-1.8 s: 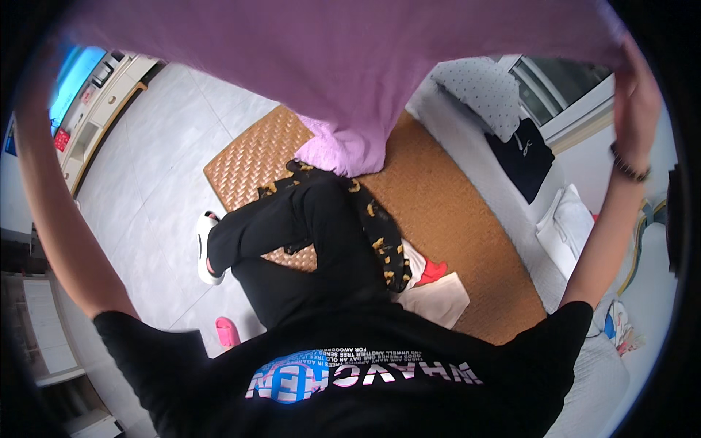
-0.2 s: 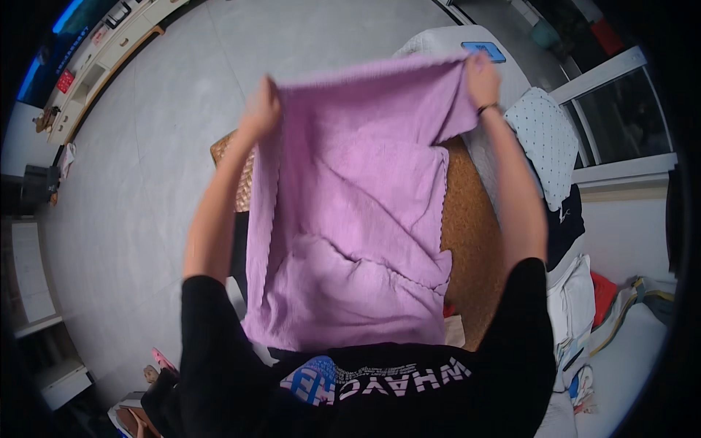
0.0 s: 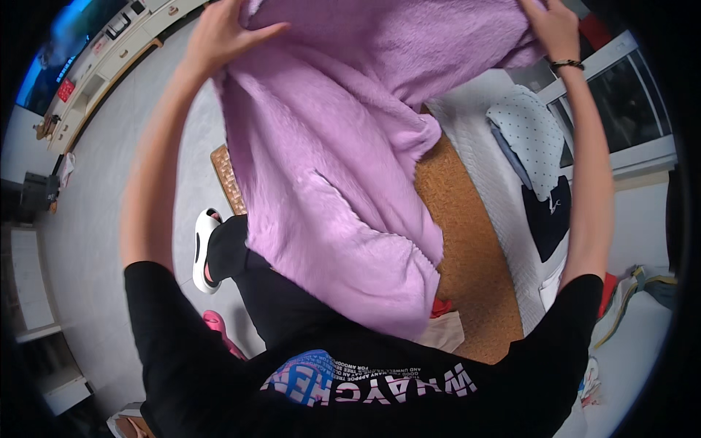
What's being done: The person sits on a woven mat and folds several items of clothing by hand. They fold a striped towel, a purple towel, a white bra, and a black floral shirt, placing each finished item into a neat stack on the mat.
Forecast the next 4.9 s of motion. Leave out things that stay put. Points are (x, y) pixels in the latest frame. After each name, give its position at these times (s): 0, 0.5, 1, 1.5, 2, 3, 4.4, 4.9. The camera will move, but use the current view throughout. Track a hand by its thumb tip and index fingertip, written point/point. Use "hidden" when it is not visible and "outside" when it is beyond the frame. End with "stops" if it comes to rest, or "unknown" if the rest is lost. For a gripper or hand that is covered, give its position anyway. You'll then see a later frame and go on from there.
purple towel: (345, 142) (384, 188) (347, 181) (323, 260) (342, 272) (343, 269) (316, 190) (343, 322)
left hand: (273, 11)/outside (367, 105)/(382, 10) outside (155, 267)/(119, 177) (298, 361)/(304, 323) (298, 342)/(317, 318) outside/(281, 416) (289, 407)/(284, 372)
right hand: outside/(531, 1) (457, 74)/(454, 70) (395, 158)/(402, 139) (443, 275)/(443, 234) (407, 333)/(399, 303) (392, 325)/(390, 304) outside/(545, 424) (444, 390)/(445, 379)

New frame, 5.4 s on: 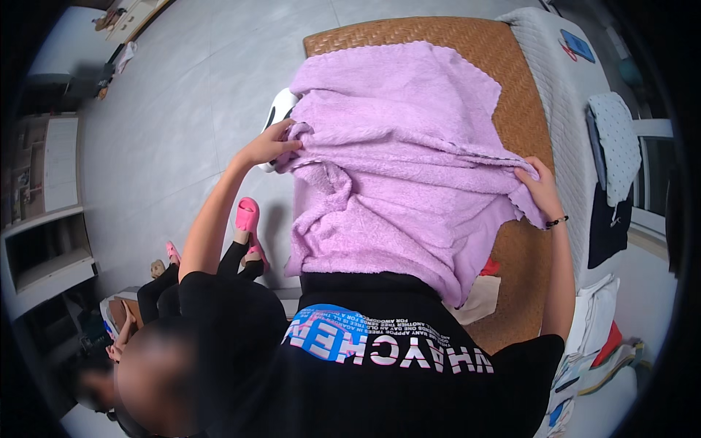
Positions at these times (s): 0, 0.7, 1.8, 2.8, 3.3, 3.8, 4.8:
purple towel: (389, 164) (384, 172) (384, 134) (412, 160) (429, 176) (442, 179) (412, 157)
left hand: (303, 146)/(301, 132) (353, 137)/(370, 129) (303, 81)/(302, 79) (371, 77)/(378, 80) (397, 102)/(402, 107) (365, 109)/(368, 108) (239, 45)/(246, 49)
right hand: (517, 173)/(518, 166) (390, 172)/(378, 123) (346, 153)/(330, 143) (383, 77)/(385, 67) (409, 101)/(410, 89) (408, 135)/(418, 124) (501, 121)/(495, 118)

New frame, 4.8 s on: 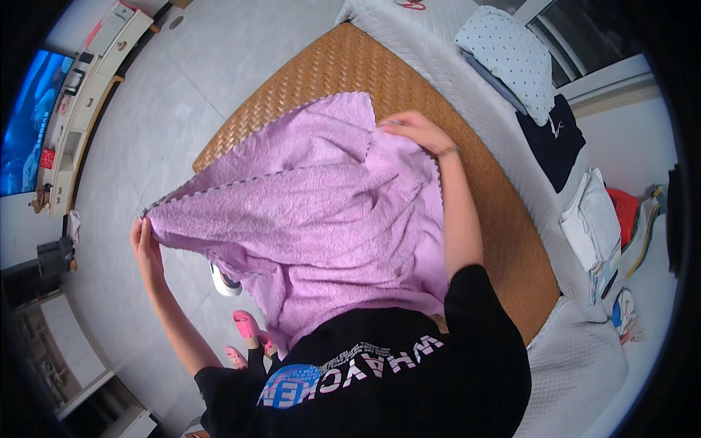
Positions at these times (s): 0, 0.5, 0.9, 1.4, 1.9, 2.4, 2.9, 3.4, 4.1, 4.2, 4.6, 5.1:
purple towel: (329, 219) (320, 207) (322, 207) (258, 79) outside (347, 303) (332, 268) (348, 235) (347, 233) stops
left hand: (144, 220)/(151, 219) (159, 225)/(164, 226) (157, 228)/(162, 224) unknown
right hand: (386, 132)/(382, 131) (366, 105)/(373, 96) (380, 99)/(384, 94) unknown

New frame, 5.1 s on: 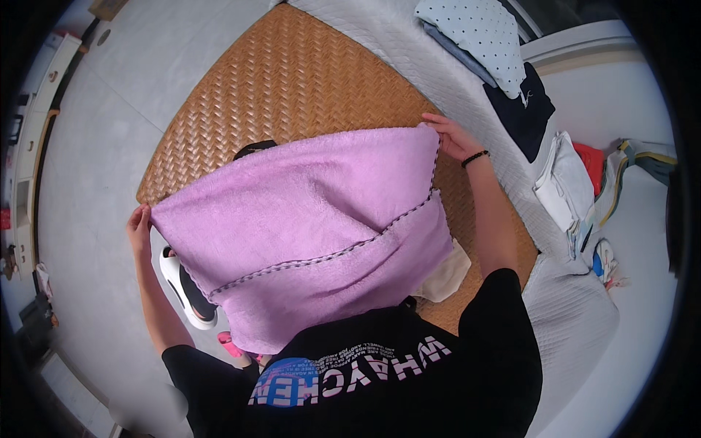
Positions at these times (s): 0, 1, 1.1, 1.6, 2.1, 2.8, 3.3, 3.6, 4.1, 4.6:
purple towel: (312, 232) (309, 239) (308, 238) (312, 249) (300, 218) (296, 211) (297, 213) (297, 214) (232, 130) (310, 237)
left hand: (145, 210)/(146, 204) (224, 291)/(218, 281) (221, 293)/(217, 286) (173, 289)/(168, 278) (156, 201)/(153, 197) (157, 199)/(154, 198) (198, 212)/(194, 191) (196, 218)/(195, 204) (74, 210)/(69, 195) (217, 332)/(217, 324)
right hand: (430, 124)/(421, 118) (438, 196)/(438, 192) (442, 191)/(441, 186) (472, 165)/(470, 157) (428, 110)/(428, 107) (417, 103)/(421, 103) (377, 138)/(370, 117) (392, 145)/(385, 130) (480, 55)/(473, 37) (461, 241)/(452, 232)

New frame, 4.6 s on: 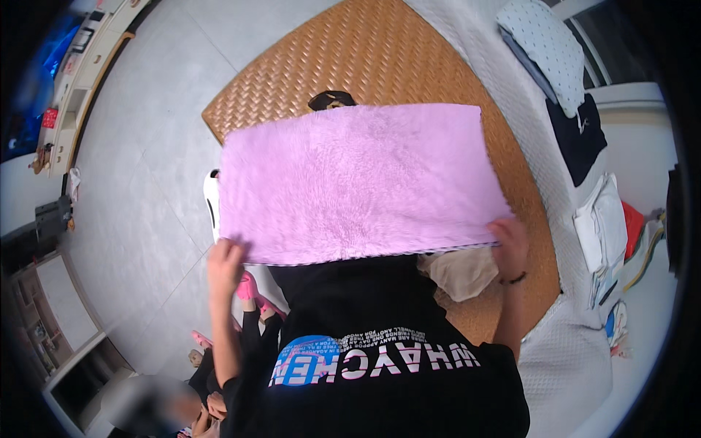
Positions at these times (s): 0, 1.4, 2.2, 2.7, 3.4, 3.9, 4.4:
purple towel: (361, 184) (355, 202) (279, 181) (303, 194) (349, 232) stops
left hand: (237, 256)/(240, 247) (381, 52)/(397, 46) (233, 185)/(227, 186) (256, 229)/(251, 236) (281, 206)/(267, 210) (269, 214)/(257, 212) (271, 206)/(270, 205)
right hand: (498, 237)/(492, 224) (424, 217)/(424, 196) (284, 232)/(282, 217) (354, 212)/(357, 195) (393, 163)/(402, 135) (358, 158)/(363, 134) (359, 153)/(361, 138)

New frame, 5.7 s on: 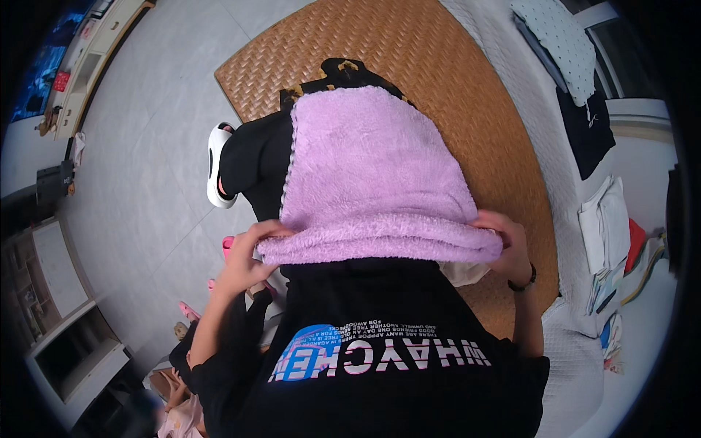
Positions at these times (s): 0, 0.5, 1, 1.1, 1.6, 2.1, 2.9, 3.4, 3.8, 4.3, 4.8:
purple towel: (372, 186) (369, 155) (371, 134) (371, 134) (370, 136) (373, 138) (469, 167) (520, 231) (542, 256) (632, 304) (615, 287)
left hand: (276, 268)/(291, 234) (282, 157)/(286, 142) (306, 95)/(305, 95) (309, 94)/(301, 90) (355, 121)/(356, 97) (305, 148)/(309, 153) (447, 219)/(439, 159) (497, 208)/(493, 172) (574, 255)/(574, 234) (643, 287)/(644, 279) (619, 270)/(616, 262)
right hand: (469, 252)/(464, 229) (472, 160)/(462, 146) (445, 117)/(442, 116) (442, 120)/(446, 117) (405, 117)/(406, 99) (447, 145)/(433, 148) (480, 227)/(480, 218) (508, 270)/(517, 270) (495, 290)/(507, 292) (501, 283)/(510, 283) (499, 283)/(509, 283)

